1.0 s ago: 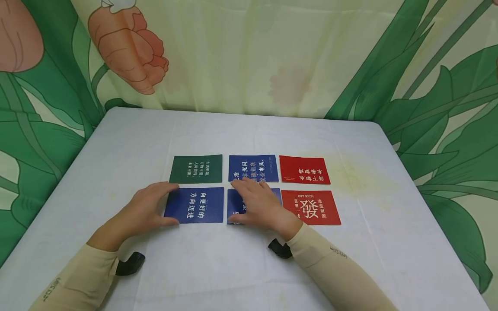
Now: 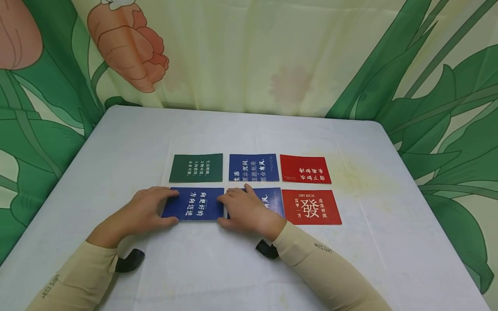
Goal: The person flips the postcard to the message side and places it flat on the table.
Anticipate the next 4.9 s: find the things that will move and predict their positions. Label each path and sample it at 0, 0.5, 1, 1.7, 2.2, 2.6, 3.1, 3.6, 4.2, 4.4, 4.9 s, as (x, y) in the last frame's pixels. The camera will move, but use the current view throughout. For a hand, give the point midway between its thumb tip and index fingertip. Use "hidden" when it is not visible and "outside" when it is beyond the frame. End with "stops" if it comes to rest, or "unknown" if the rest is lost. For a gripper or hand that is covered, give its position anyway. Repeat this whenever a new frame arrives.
blue postcard with two lines of white text: (194, 204) (195, 200) (194, 200) (193, 199) (192, 190) (192, 191) (193, 202) (194, 206) stops
left hand: (180, 208) (178, 205) (178, 206) (170, 200) (161, 187) (165, 192) (170, 199) (172, 204) (173, 206) (174, 206) (173, 202)
right hand: (220, 210) (221, 208) (222, 200) (221, 194) (225, 185) (222, 188) (221, 197) stops

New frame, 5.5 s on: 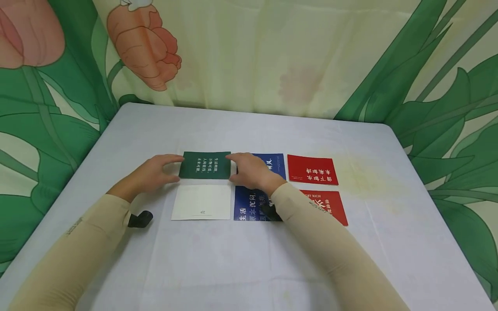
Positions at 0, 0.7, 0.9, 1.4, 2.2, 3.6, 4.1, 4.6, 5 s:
green postcard with white text: (205, 165) (205, 166) (205, 165) (206, 163) (203, 155) (207, 163) (207, 166) stops
left hand: (183, 170) (184, 169) (184, 170) (182, 165) (175, 155) (187, 162) (190, 166) stops
right hand: (230, 168) (227, 168) (228, 168) (227, 166) (232, 150) (231, 160) (229, 163) stops

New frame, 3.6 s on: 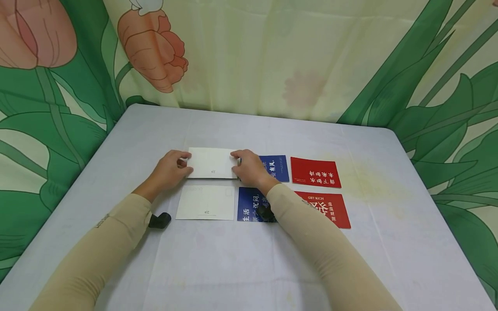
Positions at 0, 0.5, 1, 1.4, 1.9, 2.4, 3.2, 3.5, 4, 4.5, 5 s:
left hand: (192, 162) (195, 167) (195, 168) (195, 168) (195, 168) (205, 166) (235, 193) (243, 206) (244, 210) (244, 206) (241, 201)
right hand: (235, 161) (233, 164) (233, 164) (232, 166) (232, 165) (242, 162) (275, 191) (283, 201) (284, 214) (285, 211) (287, 205)

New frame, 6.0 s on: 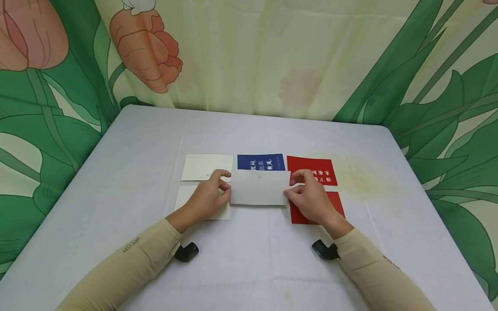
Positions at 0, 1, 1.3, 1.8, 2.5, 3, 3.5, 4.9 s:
blue postcard with four lines of white text: (260, 187) (260, 199) (260, 202) stops
left hand: (232, 186) (239, 198) (240, 200) (239, 201) (240, 202) (241, 191) (248, 173) (241, 160)
right hand: (290, 187) (286, 201) (285, 203) (284, 203) (284, 203) (289, 189) (285, 174) (287, 165)

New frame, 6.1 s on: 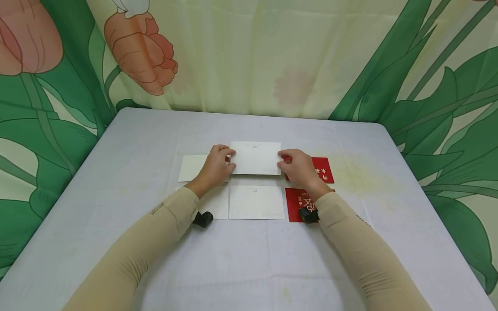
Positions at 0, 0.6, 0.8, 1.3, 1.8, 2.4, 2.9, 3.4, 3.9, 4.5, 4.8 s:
blue postcard with four lines of white text: (256, 158) (256, 165) stops
left hand: (236, 159) (237, 166) (238, 168) (238, 170) (239, 170) (239, 170) (242, 168) (273, 178) (294, 193) (301, 206) (300, 207)
right hand: (280, 158) (278, 166) (277, 168) (275, 170) (274, 169) (274, 170) (275, 168) (300, 175) (320, 203) (329, 211) (329, 209)

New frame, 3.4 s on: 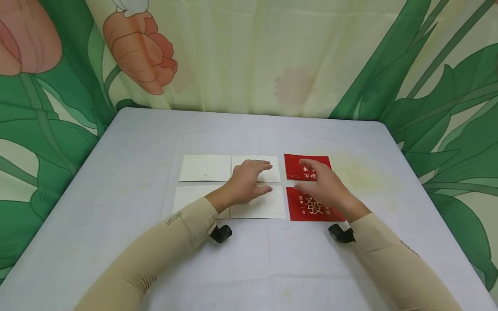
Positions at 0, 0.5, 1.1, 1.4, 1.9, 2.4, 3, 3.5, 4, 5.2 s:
red postcard with large white character: (315, 205) (315, 205) (315, 205) (314, 205) (315, 204) (316, 200) (319, 189) (322, 183) (318, 188) (314, 198)
left hand: (274, 177) (295, 192) (302, 205) (300, 206) (300, 206) (298, 203) (296, 193) (295, 184) (295, 186) (294, 196)
right hand: (301, 174) (320, 201) (330, 209) (330, 208) (330, 210) (334, 202) (345, 189) (353, 183) (347, 186) (341, 201)

